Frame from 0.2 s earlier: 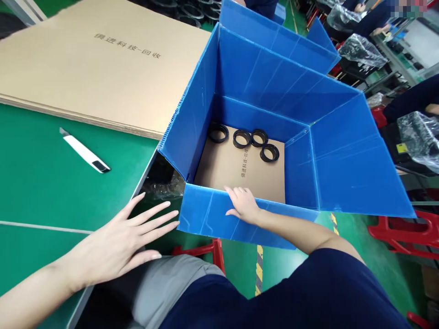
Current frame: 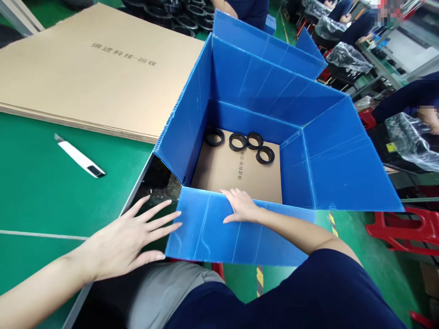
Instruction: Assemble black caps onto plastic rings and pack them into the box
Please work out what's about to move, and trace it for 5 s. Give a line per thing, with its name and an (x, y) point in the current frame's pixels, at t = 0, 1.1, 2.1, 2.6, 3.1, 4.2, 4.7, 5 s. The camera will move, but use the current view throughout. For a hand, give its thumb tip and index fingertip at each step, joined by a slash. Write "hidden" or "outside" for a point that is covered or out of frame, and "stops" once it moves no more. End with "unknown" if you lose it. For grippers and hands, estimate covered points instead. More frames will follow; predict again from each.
blue corrugated plastic box: (261, 137) (236, 150) (210, 159) (197, 197) (202, 247) stops
black plastic ring: (265, 155) (263, 171) hidden hidden hidden hidden hidden hidden
black plastic ring: (254, 141) (260, 155) hidden hidden outside outside stops
black plastic ring: (214, 137) (214, 137) hidden hidden outside outside stops
left hand: (165, 255)/(185, 227) (170, 257)/(185, 223) (179, 240)/(186, 216) (188, 226)/(181, 217) outside unknown
right hand: (223, 224)/(220, 191) (255, 160)/(259, 158) unknown

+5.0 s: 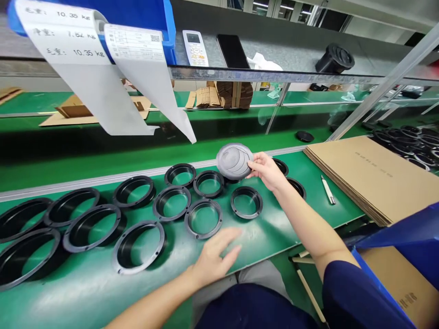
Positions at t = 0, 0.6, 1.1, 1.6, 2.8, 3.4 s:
black louvered round cap: (235, 161) (249, 201) (242, 209) stops
left hand: (237, 246)/(239, 229) (254, 215)/(250, 187) (225, 193)/(244, 187) (224, 193)/(248, 191) (227, 193)/(251, 196) (229, 196)/(251, 197)
right hand: (245, 160)/(253, 161) (259, 208)/(268, 187) (265, 210)/(251, 201) (275, 200)/(254, 200) (276, 202)/(255, 201) (253, 242)/(249, 209)

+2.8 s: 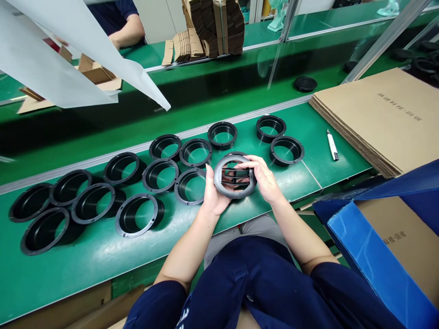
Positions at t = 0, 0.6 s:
right hand: (258, 166)/(238, 168) (235, 207)/(232, 176)

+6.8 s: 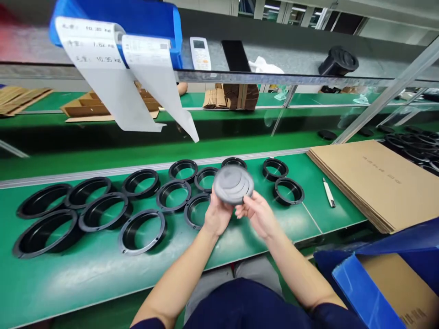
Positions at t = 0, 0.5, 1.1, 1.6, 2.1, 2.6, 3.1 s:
black louvered round cap: (233, 184) (241, 208) (245, 210) (245, 210) (245, 212) (244, 212) (289, 178)
left hand: (216, 193)/(222, 176) (227, 190)/(241, 185) (231, 192)/(246, 191) (233, 192)/(247, 192) (234, 193)/(248, 193) (235, 193)/(248, 193) (241, 194)/(252, 194)
right hand: (244, 195)/(241, 196) (257, 211)/(248, 200) (267, 202)/(249, 201) (268, 201)/(251, 202) (268, 203)/(251, 201) (238, 234)/(245, 203) (274, 186)/(293, 169)

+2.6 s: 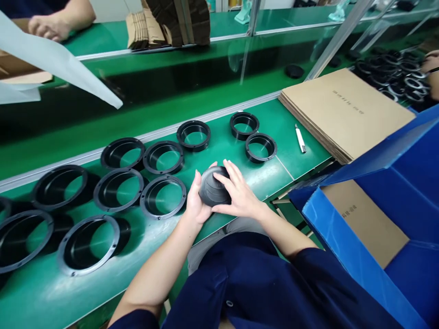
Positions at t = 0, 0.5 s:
black louvered round cap: (215, 186) (259, 135)
right hand: (211, 212)/(212, 178) (244, 149)/(262, 123)

